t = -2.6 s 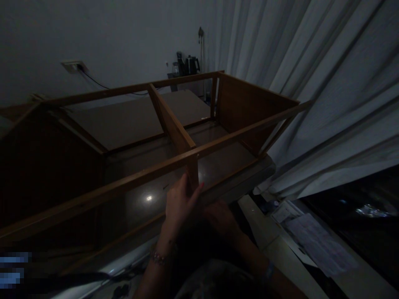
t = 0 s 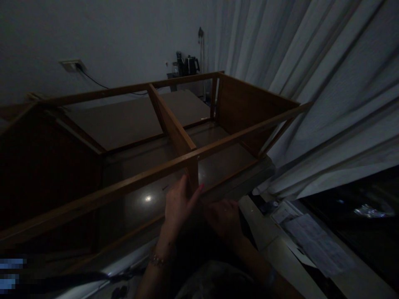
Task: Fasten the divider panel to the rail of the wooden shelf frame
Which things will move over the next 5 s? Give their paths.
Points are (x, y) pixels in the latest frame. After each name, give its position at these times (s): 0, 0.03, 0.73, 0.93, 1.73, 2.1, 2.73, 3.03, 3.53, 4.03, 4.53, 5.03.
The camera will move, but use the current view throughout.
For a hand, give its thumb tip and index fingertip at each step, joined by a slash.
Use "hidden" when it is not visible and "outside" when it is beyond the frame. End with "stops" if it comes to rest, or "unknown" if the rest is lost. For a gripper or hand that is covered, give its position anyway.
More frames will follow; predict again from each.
right hand: (205, 210)/(207, 209) (205, 211)/(207, 209) (200, 217)/(201, 211) (203, 210)/(202, 209) (206, 212)/(208, 208) (208, 211)/(208, 217) (206, 210)/(208, 213) (207, 207)/(206, 217) (204, 212)/(209, 210) (202, 213)/(204, 210) (207, 209)/(209, 215) (210, 206)/(207, 210)

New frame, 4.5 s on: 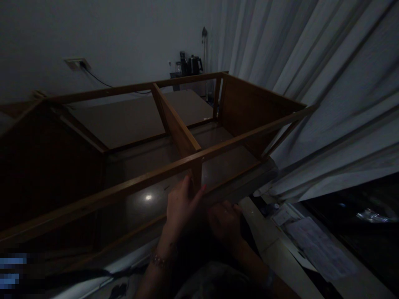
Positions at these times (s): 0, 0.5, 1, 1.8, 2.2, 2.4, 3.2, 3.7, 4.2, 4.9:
right hand: (209, 210)/(210, 216) (212, 207)/(208, 211) (208, 211)/(210, 216) (210, 206)/(212, 194) (206, 216)/(204, 212) (207, 220)/(203, 211) (206, 216)/(199, 211) (203, 213)/(205, 218) (206, 207)/(204, 223) (203, 216)/(203, 218)

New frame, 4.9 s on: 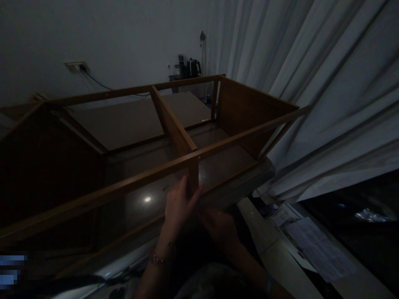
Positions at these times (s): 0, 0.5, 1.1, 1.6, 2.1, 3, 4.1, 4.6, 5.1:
right hand: (202, 215)/(202, 218) (204, 209)/(203, 212) (207, 209)/(204, 216) (206, 210)/(210, 213) (208, 209)/(212, 215) (202, 215)/(198, 217) (208, 215)/(206, 206) (208, 213)/(206, 213) (208, 212)/(207, 208)

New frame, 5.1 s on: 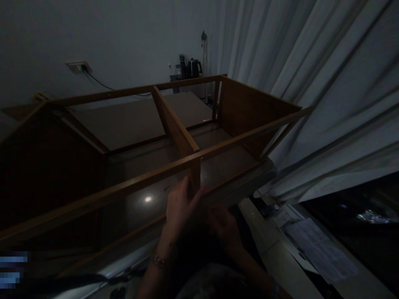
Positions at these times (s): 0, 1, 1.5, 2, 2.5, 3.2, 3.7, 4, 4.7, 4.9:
right hand: (209, 212)/(208, 209) (209, 215)/(206, 211) (209, 208)/(205, 214) (205, 217)/(205, 210) (209, 216)/(204, 205) (210, 210)/(204, 204) (209, 215)/(205, 205) (207, 216)/(203, 214) (205, 217)/(200, 217) (203, 218)/(203, 208)

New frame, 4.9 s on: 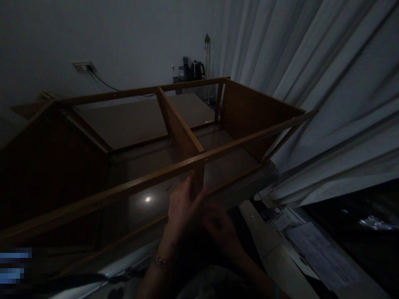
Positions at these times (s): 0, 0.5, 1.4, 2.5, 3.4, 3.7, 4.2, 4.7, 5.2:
right hand: (205, 219)/(205, 209) (212, 218)/(208, 208) (212, 210)/(209, 212) (212, 212)/(207, 208) (206, 219)/(204, 211) (208, 222)/(204, 210) (215, 216)/(211, 209) (211, 214)/(209, 217) (215, 210)/(211, 219)

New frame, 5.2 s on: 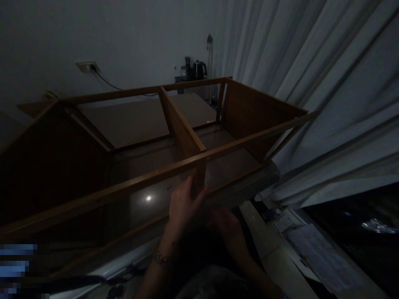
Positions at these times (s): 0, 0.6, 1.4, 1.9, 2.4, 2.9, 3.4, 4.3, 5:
right hand: (215, 210)/(212, 218) (216, 213)/(211, 209) (214, 210)/(211, 211) (207, 221)/(200, 219) (206, 221)/(202, 215) (210, 222)/(203, 218) (215, 220)/(206, 217) (214, 212)/(207, 204) (209, 223)/(203, 219)

